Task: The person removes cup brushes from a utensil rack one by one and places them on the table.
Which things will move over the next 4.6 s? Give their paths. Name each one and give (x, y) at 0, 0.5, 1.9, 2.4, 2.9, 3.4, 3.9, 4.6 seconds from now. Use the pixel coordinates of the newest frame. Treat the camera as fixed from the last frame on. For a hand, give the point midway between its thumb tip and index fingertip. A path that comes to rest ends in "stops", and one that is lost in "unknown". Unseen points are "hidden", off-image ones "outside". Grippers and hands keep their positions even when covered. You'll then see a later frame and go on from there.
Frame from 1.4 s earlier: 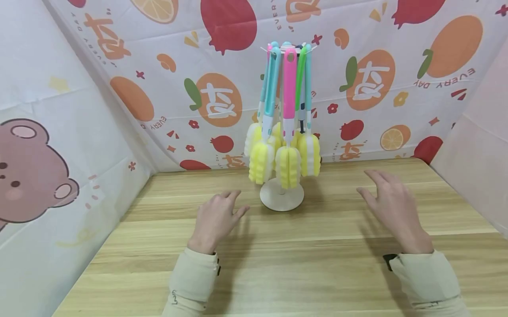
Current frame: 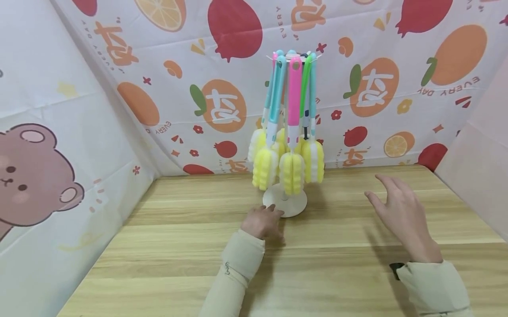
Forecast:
right hand: (361, 185) (359, 186) (339, 169) (331, 164) (326, 160) (323, 154) (314, 145) (307, 133)

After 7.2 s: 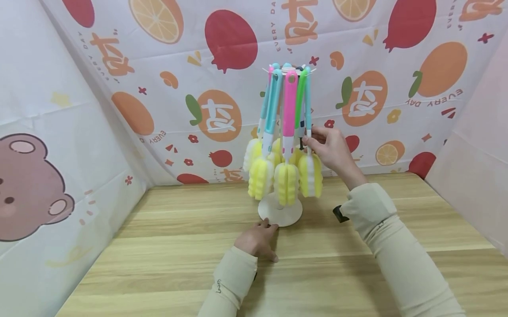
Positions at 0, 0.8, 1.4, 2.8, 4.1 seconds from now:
teal-handled cup brush with yellow sponge: (309, 136) (313, 135) (319, 132) (329, 139) (341, 152)
right hand: (291, 136) (295, 136) (303, 133) (314, 141) (326, 153)

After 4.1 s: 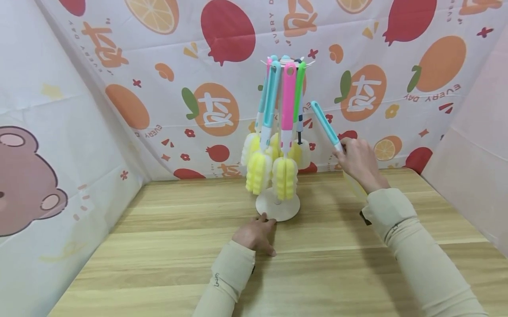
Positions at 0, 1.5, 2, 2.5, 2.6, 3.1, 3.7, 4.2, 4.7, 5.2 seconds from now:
teal-handled cup brush with yellow sponge: (339, 148) (342, 167) (344, 177) (343, 186) (342, 187) (343, 193) (343, 200) (343, 206) (343, 211) (342, 214)
right hand: (325, 149) (327, 170) (328, 178) (327, 186) (327, 187) (328, 193) (328, 199) (328, 205) (328, 208) (327, 211)

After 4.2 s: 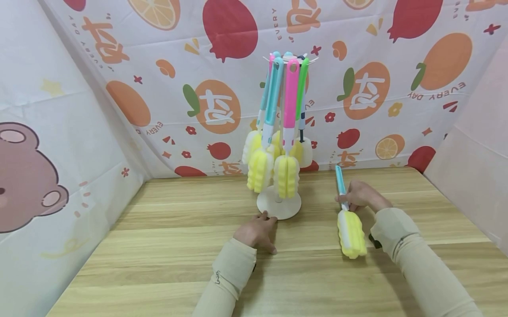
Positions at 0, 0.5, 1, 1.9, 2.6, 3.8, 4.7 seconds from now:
teal-handled cup brush with yellow sponge: (344, 205) (345, 210) (344, 213) stops
right hand: (330, 204) (329, 207) (328, 210) (329, 213) (329, 214) (331, 205) (316, 170)

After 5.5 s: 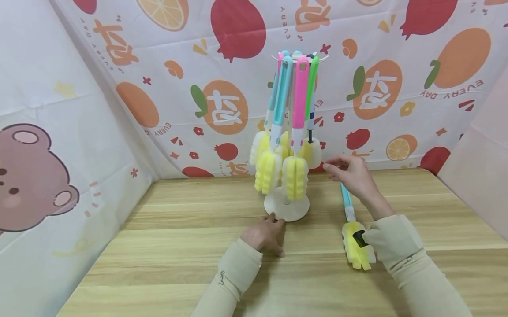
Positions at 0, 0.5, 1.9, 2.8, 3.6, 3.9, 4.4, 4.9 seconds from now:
pink-handled cup brush with yellow sponge: (298, 132) (298, 132) (298, 132) (301, 134) (303, 133) (304, 133) (308, 136) (312, 139)
right hand: (312, 165) (308, 161) (288, 148) (283, 148) (286, 149) (288, 149) (291, 153) (296, 155)

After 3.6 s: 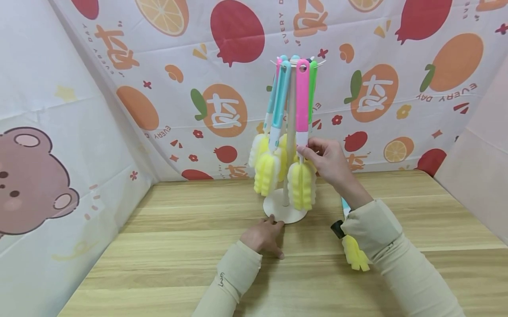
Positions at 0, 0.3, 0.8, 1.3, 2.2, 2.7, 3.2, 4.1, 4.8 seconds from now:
pink-handled cup brush with yellow sponge: (302, 136) (303, 135) (306, 138) (311, 141) (324, 143) (329, 144) (334, 146) (337, 151) (339, 153)
right hand: (285, 151) (287, 151) (290, 155) (295, 157) (307, 157) (313, 157) (318, 157) (323, 161) (326, 162)

